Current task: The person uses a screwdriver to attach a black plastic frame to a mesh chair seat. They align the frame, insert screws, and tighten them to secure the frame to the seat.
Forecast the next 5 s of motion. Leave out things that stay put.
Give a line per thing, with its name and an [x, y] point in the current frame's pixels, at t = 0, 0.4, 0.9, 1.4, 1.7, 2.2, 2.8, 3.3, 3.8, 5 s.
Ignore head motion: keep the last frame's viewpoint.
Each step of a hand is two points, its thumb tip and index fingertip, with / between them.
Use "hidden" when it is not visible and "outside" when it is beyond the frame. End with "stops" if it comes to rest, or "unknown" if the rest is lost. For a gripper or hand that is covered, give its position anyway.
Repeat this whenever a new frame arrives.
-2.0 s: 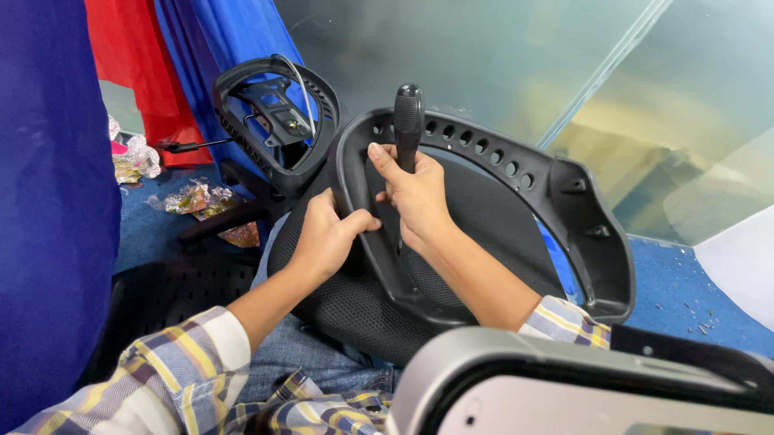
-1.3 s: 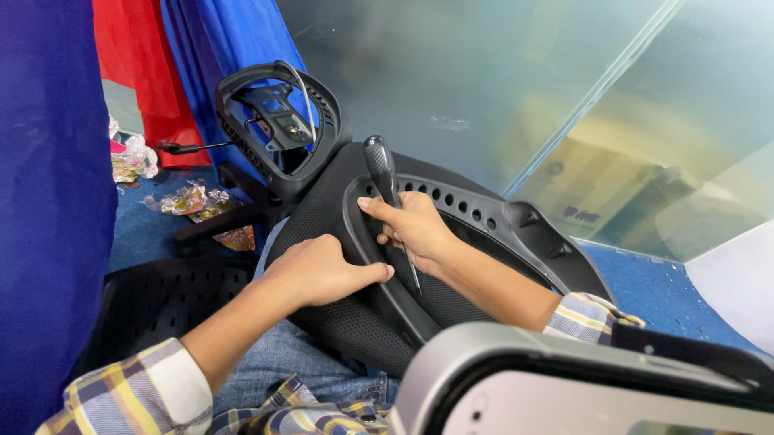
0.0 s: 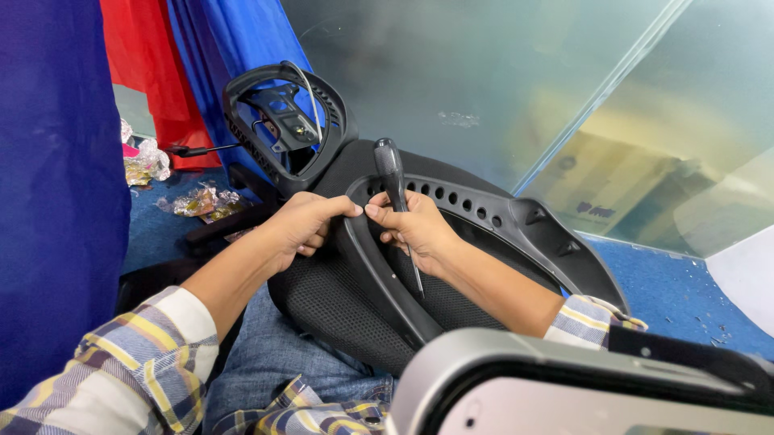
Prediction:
black-handled screwdriver: [397, 203] [400, 199] [400, 200] [400, 199] [400, 194] [470, 153] [469, 150] [461, 154] stops
black plastic chair frame: [473, 214] [474, 211] [474, 216] [475, 215] [476, 217] [449, 207] stops
left hand: [353, 207]/[334, 223] [359, 207]/[353, 220] [370, 209]/[334, 226] [373, 206]/[363, 226] [369, 206]/[362, 224] [364, 211]/[352, 229] [365, 210]/[351, 228] [363, 210]/[351, 229] [361, 211]/[352, 230] [356, 203]/[351, 215]
right hand: [368, 210]/[376, 208] [370, 203]/[389, 204] [371, 203]/[386, 208] [374, 204]/[386, 205] [385, 194]/[388, 204] [464, 145]/[463, 136] [461, 146]/[490, 118] [449, 152]/[479, 123] [453, 149]/[482, 121] [455, 150]/[508, 126]

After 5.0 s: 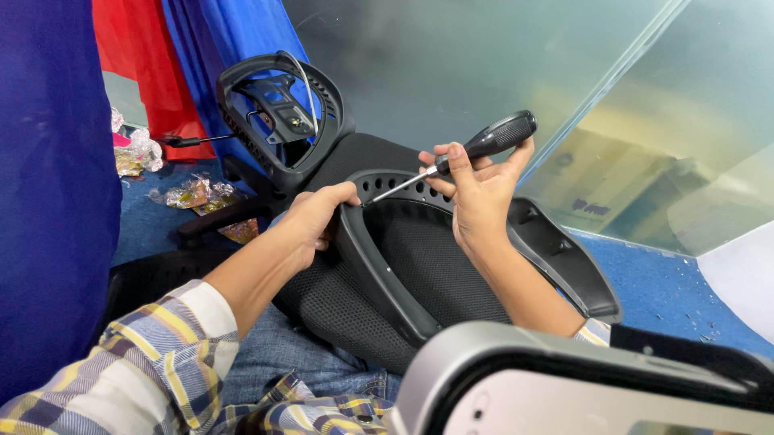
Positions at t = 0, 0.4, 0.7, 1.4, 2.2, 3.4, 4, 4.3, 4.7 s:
black-handled screwdriver: [460, 155] [455, 162] [456, 165] [459, 180] [461, 178] [456, 156] stops
black plastic chair frame: [444, 202] [449, 203] [450, 203] [463, 216] stops
right hand: [454, 146]/[507, 123] [453, 148]/[513, 128] [453, 153]/[532, 127] [488, 166]/[532, 150] [507, 149]/[544, 148] [477, 131]/[533, 120] [504, 123]/[528, 108] [509, 130]/[530, 117] [510, 133]/[530, 122]

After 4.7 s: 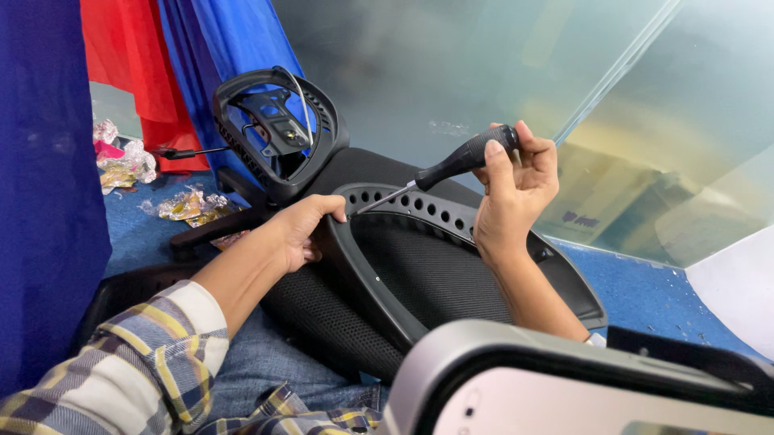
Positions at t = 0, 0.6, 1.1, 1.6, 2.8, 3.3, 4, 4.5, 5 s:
right hand: [495, 146]/[514, 135] [483, 136]/[513, 138] [490, 149]/[517, 142] [481, 139]/[514, 129] [499, 144]/[520, 139] [502, 140]/[523, 140] [482, 154]/[510, 141] [485, 151]/[513, 141] [487, 148]/[511, 139]

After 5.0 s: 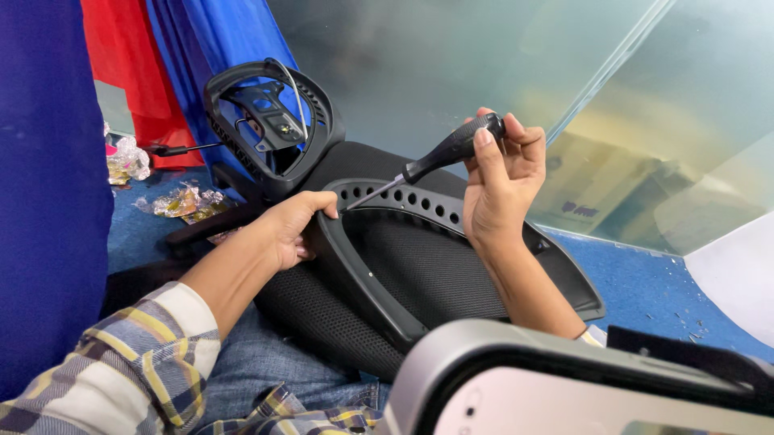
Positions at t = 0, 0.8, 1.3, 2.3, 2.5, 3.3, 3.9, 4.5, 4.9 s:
right hand: [483, 139]/[507, 130] [495, 142]/[514, 127] [492, 144]/[515, 132] [488, 143]/[512, 134] [480, 132]/[515, 129] [483, 143]/[512, 137] [491, 131]/[516, 127] [499, 137]/[515, 122] [492, 132]/[511, 124]

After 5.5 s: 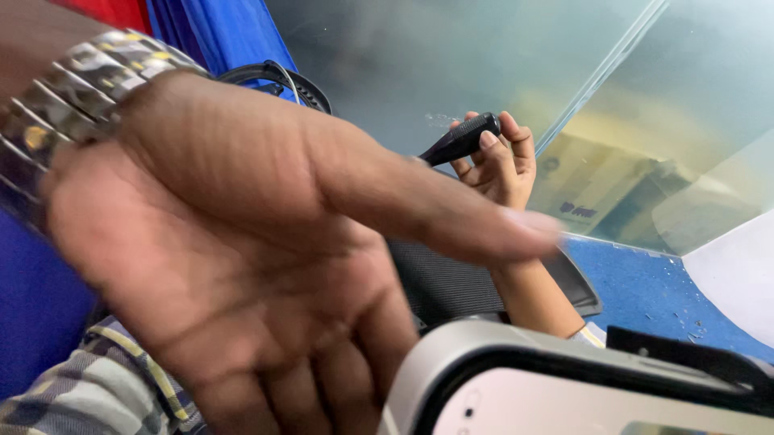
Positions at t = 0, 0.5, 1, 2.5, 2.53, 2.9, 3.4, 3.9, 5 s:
black-handled screwdriver: [435, 155] [426, 159] [426, 164] [485, 161] [485, 164] [454, 201] [443, 225] [428, 223] [444, 224]
black plastic chair frame: [571, 284] [442, 214] [441, 215] [442, 213] [442, 212] [416, 194] [420, 208] [415, 204] [406, 195]
left hand: [336, 206]/[322, 208] [331, 206]/[319, 209] [330, 205]/[316, 210] [332, 198]/[325, 200] [332, 197]/[324, 200] [310, 175]/[302, 186] [302, 169]/[288, 183] [377, 218]/[372, 217] [363, 198]/[326, 218]
right hand: [489, 138]/[506, 126] [479, 128]/[501, 125] [460, 135]/[493, 123] [519, 152]/[532, 162] [517, 156]/[528, 167] [470, 199]/[463, 207] [443, 244]/[448, 253] [432, 249]/[436, 258] [460, 245]/[452, 236]

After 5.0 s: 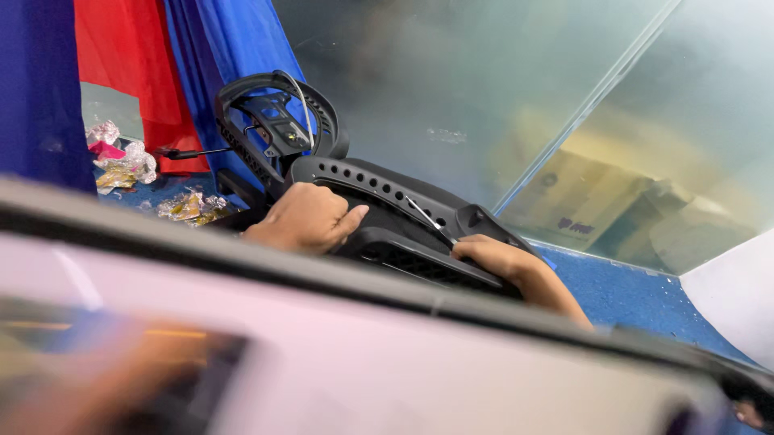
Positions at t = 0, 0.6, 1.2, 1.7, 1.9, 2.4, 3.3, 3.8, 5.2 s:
black-handled screwdriver: [446, 237] [441, 237] [445, 236] [455, 233] [449, 237] [456, 223] [505, 210] [402, 210] [410, 222]
black plastic chair frame: [409, 208] [403, 209] [405, 208] [410, 206] [413, 207] [433, 224] hidden hidden hidden
left hand: [366, 211]/[329, 230] [349, 199]/[329, 224] [364, 237]/[338, 244] [362, 234]/[328, 212] [357, 229]/[313, 235] [342, 214]/[322, 236] [347, 231]/[330, 244] [303, 187]/[301, 194] [278, 174]/[266, 198]
right hand: [462, 259]/[454, 249] [450, 256]/[448, 269] [456, 257]/[450, 266] [468, 277]/[456, 265] [457, 282]/[450, 271] [454, 265]/[454, 259] [494, 233]/[511, 231] [386, 233]/[396, 237] [394, 241]/[405, 243]

